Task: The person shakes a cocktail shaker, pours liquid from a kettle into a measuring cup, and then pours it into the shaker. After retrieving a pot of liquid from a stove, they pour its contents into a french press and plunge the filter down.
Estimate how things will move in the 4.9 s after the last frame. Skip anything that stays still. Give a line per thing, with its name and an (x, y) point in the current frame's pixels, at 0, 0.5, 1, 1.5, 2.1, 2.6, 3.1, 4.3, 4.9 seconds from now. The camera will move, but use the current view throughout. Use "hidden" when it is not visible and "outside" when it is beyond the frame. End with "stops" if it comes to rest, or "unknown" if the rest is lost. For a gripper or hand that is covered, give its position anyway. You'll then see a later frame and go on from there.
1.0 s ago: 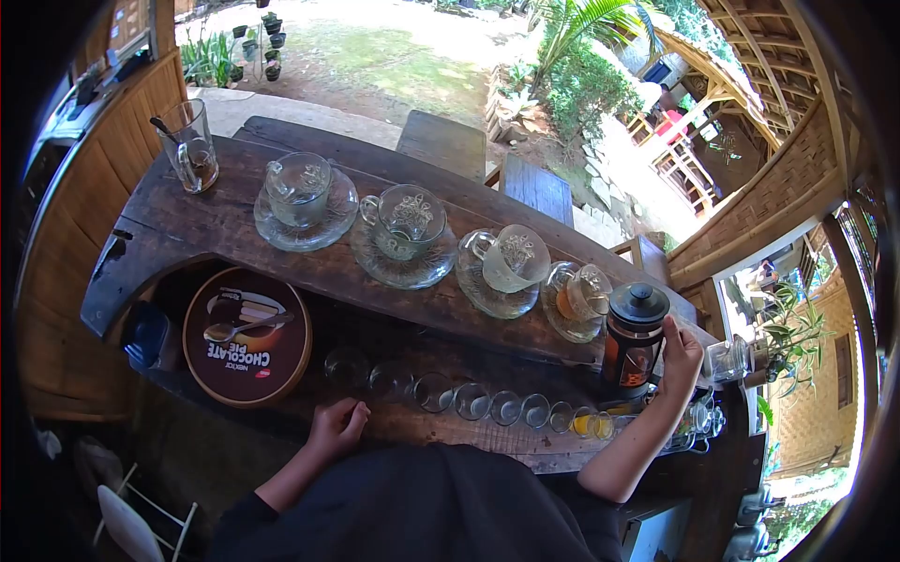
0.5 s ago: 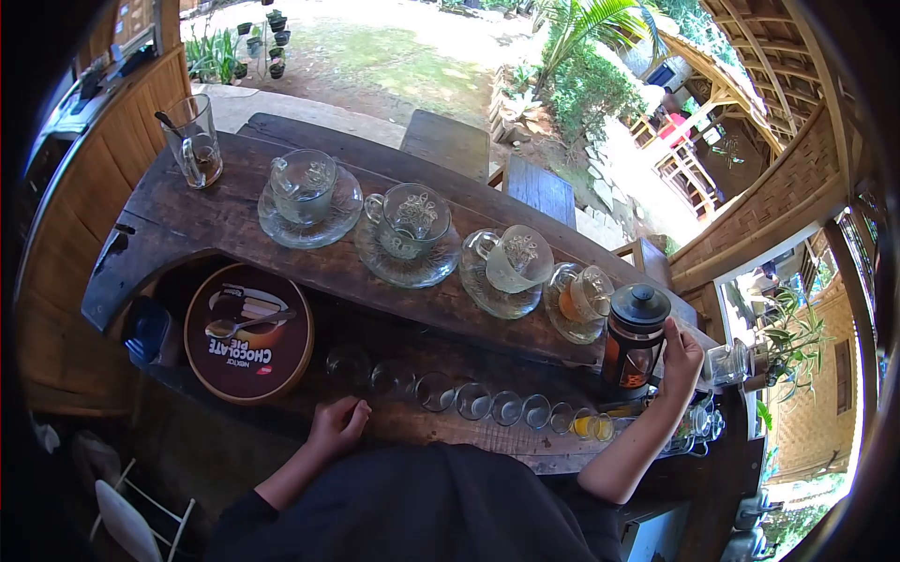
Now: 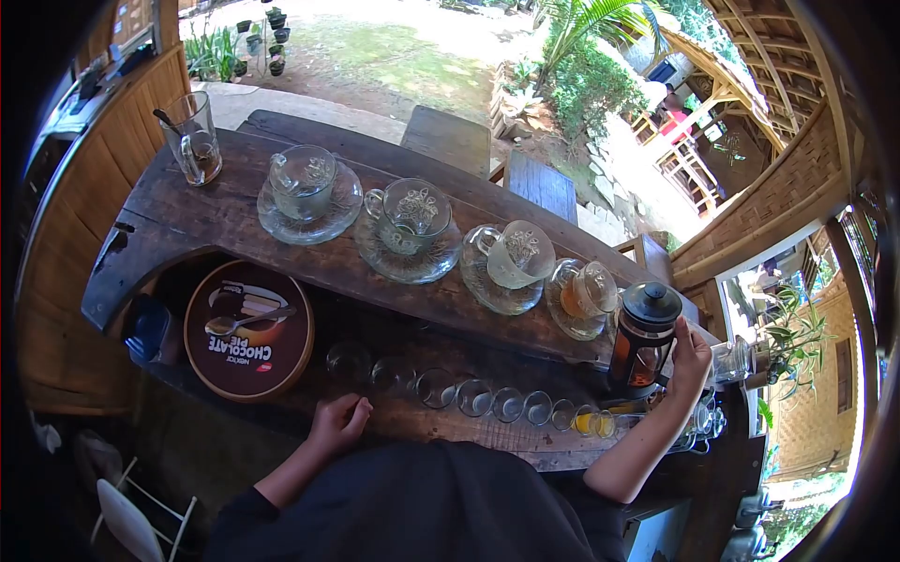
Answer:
glass french press with black lid: (643, 341) (643, 340) (644, 338) (642, 337) (642, 351) (638, 351) (592, 331) (573, 315) (574, 318)

